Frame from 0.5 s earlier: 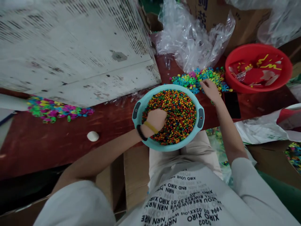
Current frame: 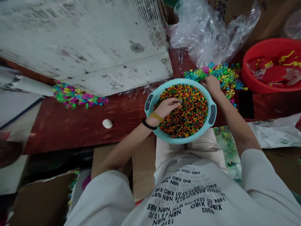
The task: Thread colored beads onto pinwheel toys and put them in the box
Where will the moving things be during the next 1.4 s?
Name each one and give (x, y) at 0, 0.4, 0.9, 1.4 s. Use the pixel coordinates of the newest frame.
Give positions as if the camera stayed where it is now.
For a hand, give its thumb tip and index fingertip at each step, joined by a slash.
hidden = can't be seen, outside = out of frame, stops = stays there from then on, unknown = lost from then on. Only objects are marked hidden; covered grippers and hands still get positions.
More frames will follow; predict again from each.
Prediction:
blue pinwheel toy with yellow base: hidden (207, 71) (182, 99) (179, 101)
handful of colored beads: (180, 102) (170, 100) hidden hidden
left hand: (181, 104)/(181, 102) (169, 96)/(175, 97) (172, 101)/(177, 101) (170, 105)/(175, 100)
right hand: (202, 83)/(203, 84) (203, 69)/(200, 69) (180, 99)/(178, 99) (176, 101)/(178, 102)

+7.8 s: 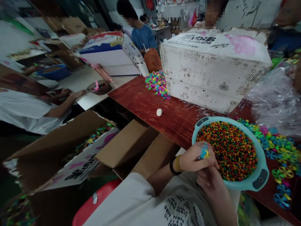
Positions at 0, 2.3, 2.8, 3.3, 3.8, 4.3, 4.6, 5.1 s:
left hand: (215, 159)/(214, 171) (191, 108)/(192, 109) (215, 145)/(209, 147) (220, 145)/(217, 143) (223, 144)/(219, 143) (223, 142)/(221, 139) (224, 146)/(221, 146) (229, 149)/(227, 149)

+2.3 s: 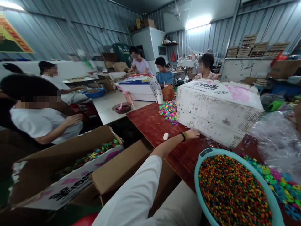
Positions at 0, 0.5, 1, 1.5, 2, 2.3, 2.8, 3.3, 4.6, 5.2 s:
handful of colored beads: hidden hidden hidden hidden hidden hidden hidden hidden (241, 182) (238, 170)
left hand: (197, 136)/(198, 137) (221, 182)/(215, 184) (226, 183)/(223, 180) (230, 183)/(225, 180) (230, 180)/(228, 176) (231, 186)/(229, 186) (237, 191)/(236, 191) (238, 190)/(235, 187) (243, 186)/(242, 186) (241, 175)/(237, 172)

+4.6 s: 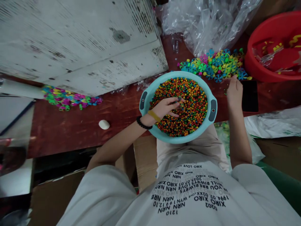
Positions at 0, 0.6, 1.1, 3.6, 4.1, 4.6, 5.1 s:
blue pinwheel toy with yellow base: hidden hidden (187, 78) (161, 116) (154, 148) outside (81, 190)
handful of colored beads: (181, 102) (172, 96) (173, 95) (174, 134) (132, 168) outside (101, 178)
left hand: (182, 104)/(184, 102) (174, 100)/(175, 96) (170, 97)/(176, 95) (164, 124)/(179, 116) (150, 146)/(178, 136) outside (92, 177)/(90, 178)

